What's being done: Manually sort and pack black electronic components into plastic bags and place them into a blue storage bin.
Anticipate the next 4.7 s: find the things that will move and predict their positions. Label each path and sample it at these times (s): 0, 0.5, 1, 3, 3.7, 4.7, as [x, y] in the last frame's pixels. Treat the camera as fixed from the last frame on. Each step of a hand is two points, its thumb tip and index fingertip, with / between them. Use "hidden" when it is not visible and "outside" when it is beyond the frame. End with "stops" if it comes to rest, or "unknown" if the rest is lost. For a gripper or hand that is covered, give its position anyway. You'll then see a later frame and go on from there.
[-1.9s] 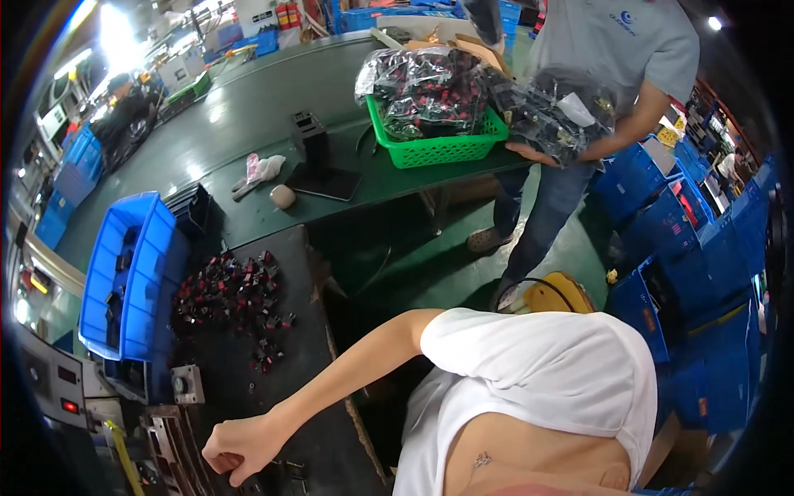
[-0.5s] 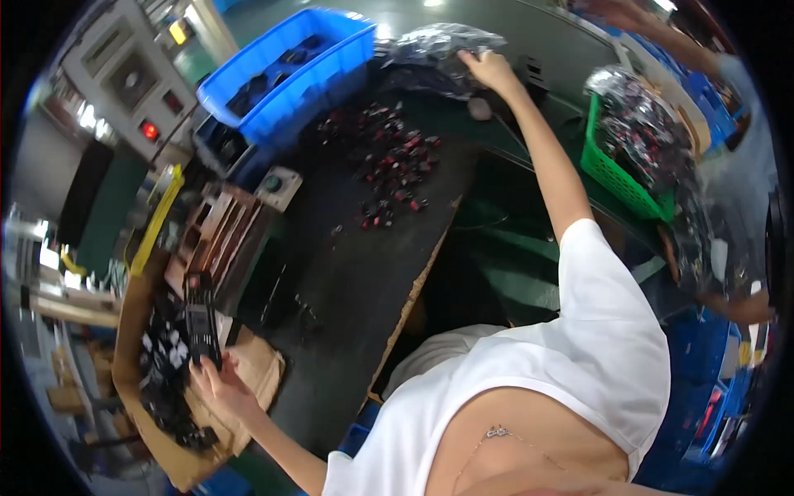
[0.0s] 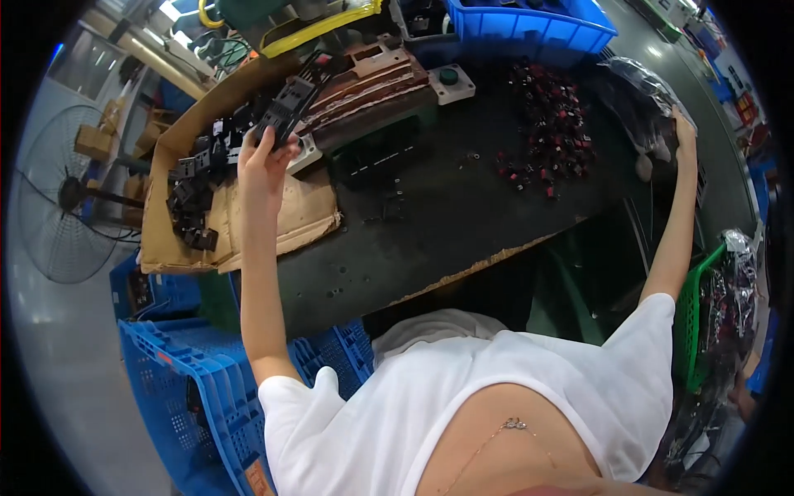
clear plastic bag of black components: [645, 97] [646, 94] [647, 93] [533, 162] [405, 244] [448, 220]
black plastic panel: [288, 107] [340, 58] [329, 60] hidden hidden hidden
left hand: [266, 128]/[271, 122] [304, 74]/[298, 71] [289, 80]/[284, 71] [181, 463]/[158, 419] [351, 274]/[309, 249] [446, 137]/[449, 136]
right hand: [672, 102]/[669, 115] [672, 102]/[675, 122] [671, 107]/[666, 119] [640, 97]/[623, 56] [521, 165]/[511, 202] [486, 137]/[475, 130]

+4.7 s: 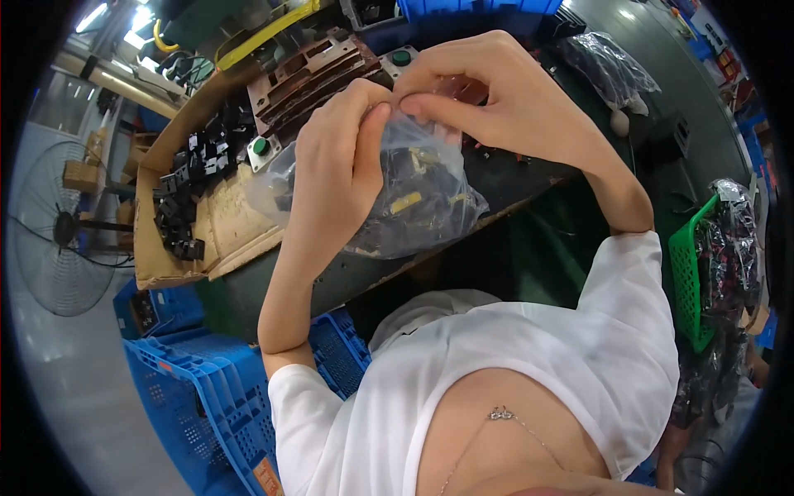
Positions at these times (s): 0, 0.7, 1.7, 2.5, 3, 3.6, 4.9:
clear plastic bag of black components: [395, 188] [404, 191] [398, 211] [400, 233] [396, 229] [378, 210] [405, 227]
left hand: [383, 110]/[386, 109] [375, 76]/[386, 87] [373, 124]/[371, 133] [451, 309]/[403, 307] [420, 306]/[395, 305] [383, 234]/[384, 238] [398, 328]/[369, 327]
right hand: [417, 102]/[408, 98] [390, 114]/[400, 110] [387, 181]/[417, 166] [472, 280]/[493, 251] [471, 286]/[487, 248] [431, 256]/[405, 222] [438, 306]/[466, 284]

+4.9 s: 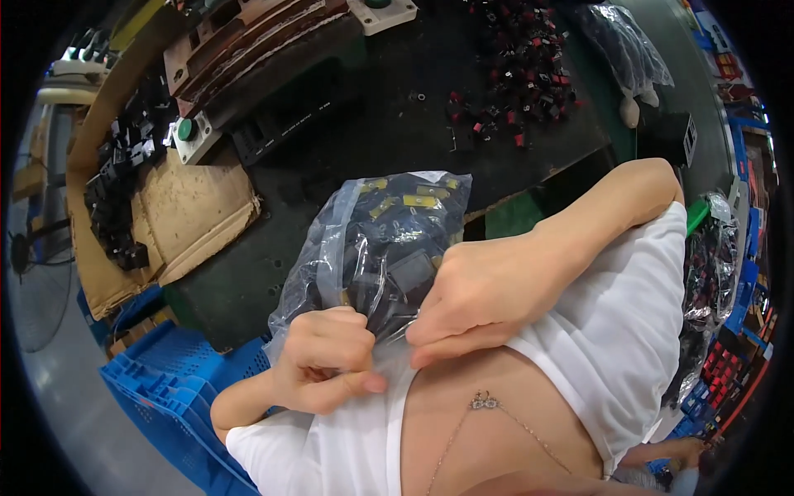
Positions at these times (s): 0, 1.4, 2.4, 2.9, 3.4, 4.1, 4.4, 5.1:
clear plastic bag of black components: [385, 254] [368, 295] [345, 245] [360, 300] [375, 248] [376, 247] [370, 251] [328, 290]
left hand: [388, 388]/[354, 382] [355, 296]/[352, 311] [311, 301]/[315, 290] [286, 241]/[286, 216] [364, 330]/[355, 340] [330, 353]/[325, 362] [308, 300]/[297, 301] [306, 303]/[310, 317]
right hand: [431, 363]/[461, 329] [444, 342]/[431, 346] [387, 344]/[384, 317] [350, 355]/[352, 294] [406, 338]/[425, 314] [462, 275]/[493, 254] [450, 267]/[448, 265] [364, 314]/[353, 285]

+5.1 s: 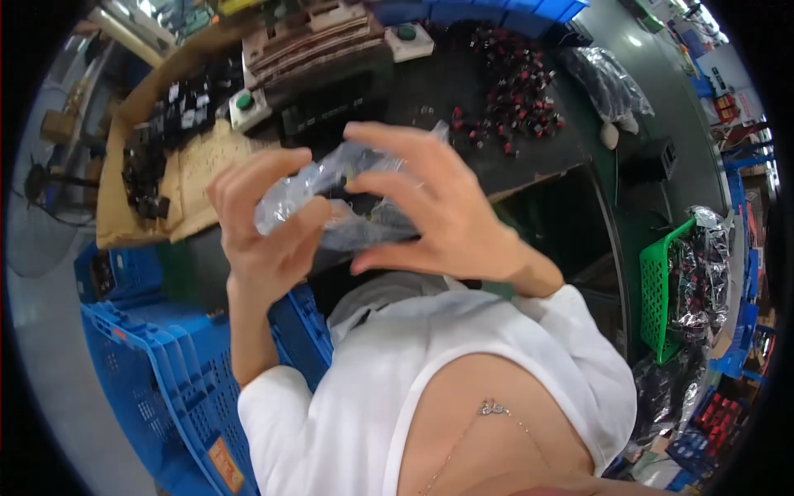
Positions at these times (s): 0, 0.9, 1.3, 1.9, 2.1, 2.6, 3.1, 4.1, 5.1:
clear plastic bag of black components: [347, 198] outside outside outside outside outside outside outside outside
left hand: [325, 213]/[330, 205] [417, 133]/[377, 65] outside unknown

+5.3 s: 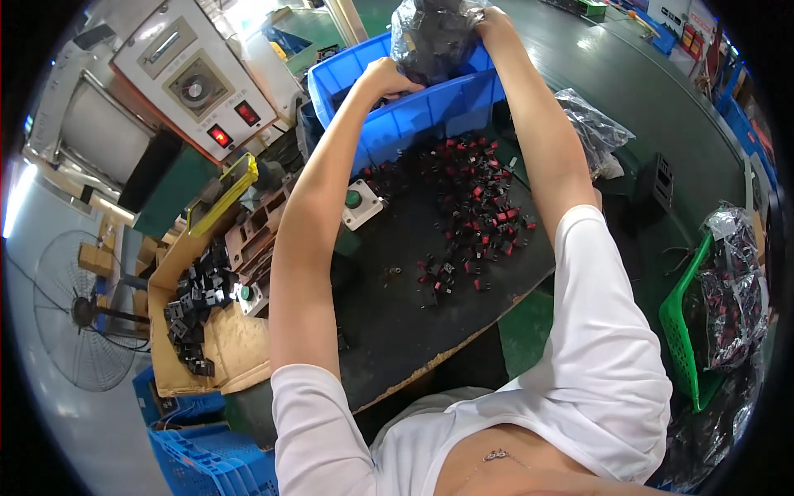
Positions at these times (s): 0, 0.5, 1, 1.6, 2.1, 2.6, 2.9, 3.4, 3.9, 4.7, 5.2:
clear plastic bag of black components: [432, 40] [427, 33] [371, 20] [402, 14] [380, 24] [424, 12] [399, 18] [372, 14] [393, 21] [408, 16] [415, 17]
left hand: [428, 91]/[399, 92] [381, 53]/[380, 58] [377, 46]/[375, 48] [370, 55]/[367, 58] [371, 55]/[372, 53] [381, 39]/[381, 39] [396, 44]/[394, 41] [383, 40]/[383, 35] [412, 43]/[391, 31] [417, 65]/[398, 51] [402, 42]/[400, 43]
right hand: [455, 2]/[453, 4] outside outside outside outside outside outside outside outside outside outside

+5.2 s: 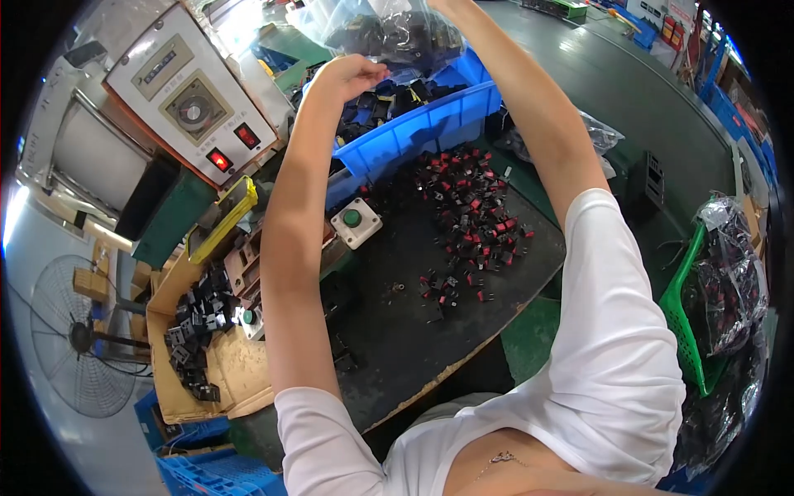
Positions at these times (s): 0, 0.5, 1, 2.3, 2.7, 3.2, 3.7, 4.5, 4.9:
clear plastic bag of black components: [397, 35] [374, 44] [397, 50] [403, 35] [383, 38] [393, 43] [388, 33] [385, 27] [374, 34]
left hand: [386, 60]/[384, 62] [375, 26]/[376, 28] [362, 28]/[363, 27] [369, 49]/[387, 45] [344, 39]/[377, 25] [314, 49]/[352, 30] [361, 33]/[365, 37] [384, 38]/[376, 45] [390, 62]/[369, 56]
right hand: outside outside [433, 39]/[438, 42] outside outside [404, 22]/[402, 34] outside/[421, 7] outside outside/[414, 0]

